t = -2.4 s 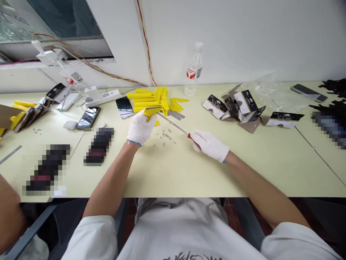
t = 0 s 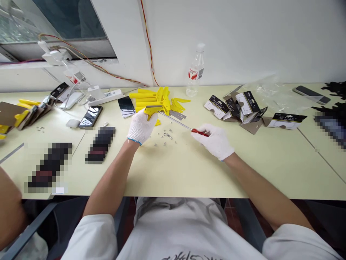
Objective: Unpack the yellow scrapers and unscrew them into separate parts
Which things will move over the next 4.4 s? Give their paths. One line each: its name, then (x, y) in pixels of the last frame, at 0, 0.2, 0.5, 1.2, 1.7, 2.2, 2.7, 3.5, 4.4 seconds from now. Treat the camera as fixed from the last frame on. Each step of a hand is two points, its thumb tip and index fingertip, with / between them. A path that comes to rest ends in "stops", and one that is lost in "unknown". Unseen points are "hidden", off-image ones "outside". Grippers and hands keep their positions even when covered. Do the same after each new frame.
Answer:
red-handled screwdriver: (189, 129) (189, 127) (189, 132) (190, 133) (188, 132) (189, 130) (190, 132) (209, 119) (209, 115)
yellow scraper: (150, 113) (150, 112) (151, 113) (152, 113) (150, 114) (151, 113) (153, 115) (140, 116) (150, 121)
left hand: (154, 115)/(153, 119) (154, 114)/(153, 118) (155, 115)/(155, 117) (155, 116)/(156, 117) (154, 114)/(154, 117) (155, 114)/(156, 116) (157, 115)/(158, 118) (148, 109)/(148, 114) (155, 113)/(153, 113)
right hand: (192, 134)/(197, 135) (193, 132)/(194, 135) (189, 137)/(195, 139) (192, 133)/(198, 144) (188, 137)/(195, 141) (191, 133)/(192, 139) (191, 132)/(202, 143) (210, 122)/(211, 126) (176, 142)/(177, 142)

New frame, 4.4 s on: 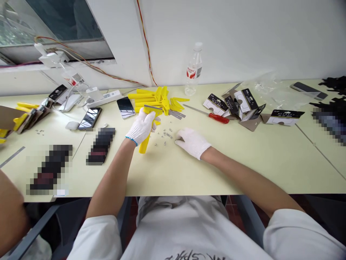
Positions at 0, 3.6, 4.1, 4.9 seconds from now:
yellow scraper: (150, 121) (166, 116) (167, 116) (156, 121)
right hand: (176, 141)/(177, 141) (166, 117)/(170, 117) (168, 116)/(174, 116) (206, 116)/(215, 112)

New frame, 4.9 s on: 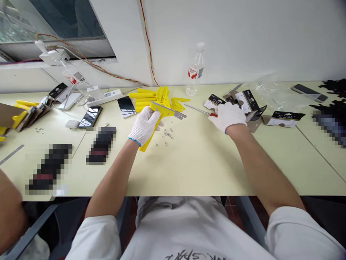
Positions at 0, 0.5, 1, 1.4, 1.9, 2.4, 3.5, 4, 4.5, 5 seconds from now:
red-handled screwdriver: (209, 113) (209, 112) (190, 128) (188, 129) stops
yellow scraper: (157, 121) (154, 116) (152, 111) stops
right hand: (207, 116)/(216, 112) (213, 118)/(214, 117) (190, 133)/(196, 139) (189, 133)/(197, 139) (188, 139)/(196, 139) (187, 139)/(195, 140) (190, 134)/(196, 137) (190, 135)/(194, 135) (188, 138)/(197, 136) (187, 139)/(196, 138)

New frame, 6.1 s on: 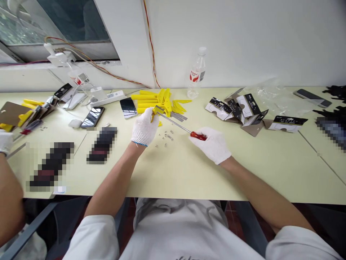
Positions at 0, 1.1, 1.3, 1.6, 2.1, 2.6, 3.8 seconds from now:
right hand: (191, 137)/(196, 139) (190, 137)/(197, 141) (191, 135)/(193, 144) (189, 138)/(196, 140) (188, 135)/(193, 145) (192, 133)/(194, 142) (190, 130)/(195, 144)

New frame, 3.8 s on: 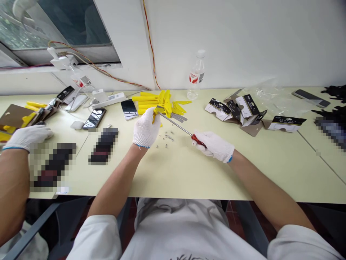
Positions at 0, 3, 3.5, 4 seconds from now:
red-handled screwdriver: (189, 134) (218, 131) stops
yellow scraper: (156, 113) hidden hidden (210, 107)
black and white cardboard sleeve: (218, 110) hidden hidden (219, 99)
left hand: (155, 116)/(157, 112) (143, 108)/(143, 105) (153, 105)/(149, 106) (155, 110)/(155, 107)

